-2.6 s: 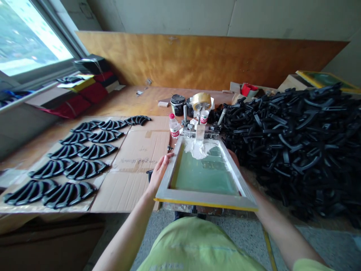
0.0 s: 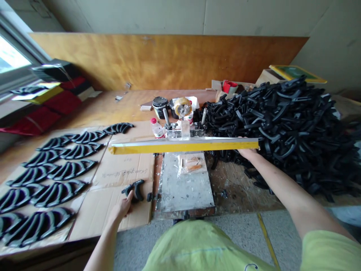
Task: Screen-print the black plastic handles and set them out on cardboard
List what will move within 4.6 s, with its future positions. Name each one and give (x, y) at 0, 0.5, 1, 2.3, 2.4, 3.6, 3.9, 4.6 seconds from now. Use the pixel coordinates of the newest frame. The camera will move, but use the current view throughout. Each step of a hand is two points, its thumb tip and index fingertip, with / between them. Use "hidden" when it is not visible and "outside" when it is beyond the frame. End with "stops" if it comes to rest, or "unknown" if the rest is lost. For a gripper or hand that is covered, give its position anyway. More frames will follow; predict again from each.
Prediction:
screen-printing frame with yellow edge: (185, 145) (195, 141) (192, 174) (187, 180) (188, 178) (188, 145) (188, 145) (190, 175)
small wooden squeegee: (186, 129) (186, 129) (186, 129) (179, 141) (181, 134) stops
curved black plastic handle: hidden (187, 160) hidden hidden hidden hidden (127, 198) (122, 201)
left hand: (134, 193)/(129, 204) (139, 143)/(148, 144) (150, 170)/(157, 166) (156, 175)/(158, 169) (152, 171)/(157, 167) unknown
right hand: (232, 145)/(230, 145) (191, 165)/(186, 161) (210, 148)/(206, 144) (188, 143)/(183, 133) (194, 136)/(190, 127) (214, 164)/(214, 164) (215, 162)/(216, 158) (208, 153)/(204, 148)

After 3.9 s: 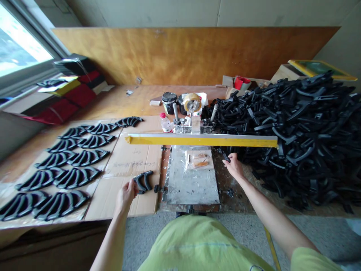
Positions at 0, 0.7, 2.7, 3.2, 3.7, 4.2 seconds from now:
screen-printing frame with yellow edge: (201, 140) (195, 171) (199, 141) (199, 141) (199, 141) (197, 171)
curved black plastic handle: (227, 158) hidden (189, 159) (128, 197) (125, 193) (125, 193)
left hand: (136, 176)/(140, 181) (158, 159)/(166, 160) (175, 156)/(182, 158) (132, 195)/(137, 200) (147, 162)/(150, 166) (158, 161)/(167, 159)
right hand: (222, 160)/(224, 156) (216, 150)/(212, 145) (197, 163)/(197, 162) (228, 151)/(227, 149) (206, 161)/(201, 157) (219, 149)/(213, 144)

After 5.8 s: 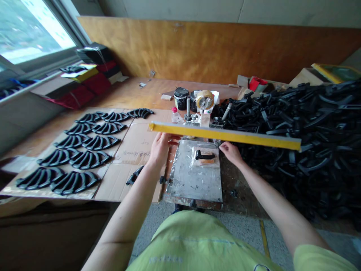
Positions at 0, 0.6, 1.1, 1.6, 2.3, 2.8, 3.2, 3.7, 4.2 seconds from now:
screen-printing frame with yellow edge: (221, 135) (216, 134) (216, 134) (216, 134) (216, 134) (216, 134) (216, 134) (216, 134) (208, 161)
curved black plastic handle: (154, 170) (154, 170) (154, 170) (154, 170) (154, 159) (149, 121) (143, 119) (145, 123) (145, 123)
curved black plastic handle: (147, 172) (147, 172) (147, 172) (147, 172) (151, 163) (146, 122) (140, 120) stops
curved black plastic handle: (141, 176) (141, 176) (141, 176) (141, 176) (144, 164) (141, 121) (135, 120) stops
curved black plastic handle: (133, 178) (133, 178) (133, 178) (133, 178) (133, 165) (134, 119) (129, 120) stops
curved black plastic handle: (205, 156) (157, 182) (131, 185) (130, 183) (133, 172) (134, 121) (127, 123) stops
curved black plastic handle: hidden hidden (241, 147) (202, 155) (204, 156) hidden hidden hidden hidden
left hand: (167, 126)/(174, 125) (153, 181)/(161, 182) (133, 182)/(140, 189) (144, 183)/(139, 180) (144, 170)/(143, 171) (140, 124)/(140, 124) (135, 128)/(133, 123) (148, 138)/(151, 138) (168, 142)/(176, 143)
right hand: (221, 147)/(221, 145) (221, 157)/(216, 158) (237, 148)/(239, 146) (206, 159)/(202, 156) (154, 174)/(152, 169) (143, 129)/(148, 127) (139, 129)/(140, 124) (182, 154)/(180, 149) (229, 152)/(225, 148)

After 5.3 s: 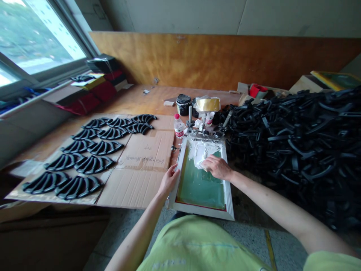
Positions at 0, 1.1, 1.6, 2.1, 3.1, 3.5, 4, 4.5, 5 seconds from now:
screen-printing frame with yellow edge: (202, 177) (218, 143) (218, 143) (210, 170) (204, 177) (207, 177) (221, 144) stops
small wooden squeegee: (205, 164) (206, 129) (206, 129) (206, 129) (204, 162) (208, 130) stops
curved black plastic handle: hidden (168, 169) (158, 177) stops
curved black plastic handle: hidden hidden (214, 162) hidden hidden hidden (203, 160) (147, 185) (148, 182)
left hand: (180, 170)/(179, 165) (170, 169)/(169, 180) (164, 158)/(165, 162) (171, 156)/(178, 155) (180, 173)/(178, 166) (175, 163)/(178, 161) (188, 156)/(191, 158) (150, 179)/(151, 189) (164, 150)/(167, 153)
right hand: (206, 165)/(202, 165) (232, 165)/(226, 163) (216, 166)/(214, 162) (230, 153)/(224, 156) (208, 164)/(203, 163) (214, 136)/(213, 128) (206, 168)/(205, 165) (248, 164)/(243, 165) (210, 164)/(209, 162)

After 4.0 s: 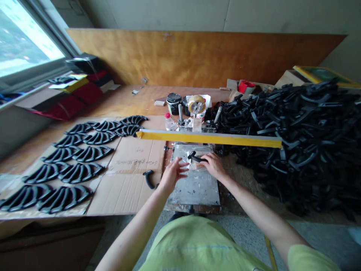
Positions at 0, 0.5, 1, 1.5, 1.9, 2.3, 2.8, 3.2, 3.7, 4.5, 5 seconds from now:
screen-printing frame with yellow edge: (208, 138) (208, 138) (208, 138) (199, 172) (195, 174) (195, 175) (197, 173) (207, 139) (207, 139) (207, 139) (210, 138)
small wooden squeegee: (197, 125) (197, 125) (197, 125) (197, 125) (195, 143) (193, 155) (197, 127) stops
curved black plastic handle: (196, 157) (140, 188) (140, 186) (141, 183) stops
curved black plastic handle: hidden hidden (200, 160) hidden hidden hidden hidden (198, 159) (133, 192) (139, 188) (137, 189)
left hand: (179, 155)/(183, 157) (143, 182)/(145, 192) (154, 150)/(158, 153) (163, 160)/(170, 159) (173, 173)/(170, 167) (172, 174)/(171, 167) (164, 162)/(170, 160) (172, 146)/(176, 146) (138, 188)/(144, 196) (134, 184)/(137, 192) (155, 136)/(160, 140)
right hand: (199, 165)/(198, 163) (240, 158)/(236, 159) (203, 162)/(202, 160) (220, 149)/(216, 144) (197, 147)/(195, 145) (200, 157)/(196, 159) (205, 133)/(203, 124) (203, 163)/(201, 158) unknown

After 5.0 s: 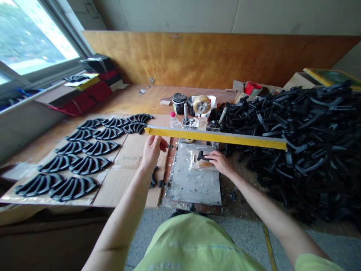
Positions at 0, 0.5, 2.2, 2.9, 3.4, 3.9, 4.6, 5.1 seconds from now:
screen-printing frame with yellow edge: (214, 137) (203, 168) (217, 140) (213, 138) (213, 138) (203, 166) (198, 174) (199, 173)
small wooden squeegee: (202, 123) (202, 123) (202, 123) (202, 123) (202, 123) (202, 123) (196, 159) (197, 151)
curved black plastic handle: (204, 157) hidden (203, 159) (130, 194) (130, 192) (130, 189) stops
left hand: (160, 133)/(166, 137) (168, 153)/(174, 155) (166, 133)/(172, 134) (132, 191)/(138, 198) (153, 150)/(157, 155) (165, 153)/(173, 154) (175, 174)/(173, 166) (174, 173)/(172, 165)
right hand: (211, 159)/(205, 156) (227, 151)/(222, 147) (211, 157)/(210, 150) (242, 159)/(239, 162) (210, 162)/(205, 159) unknown

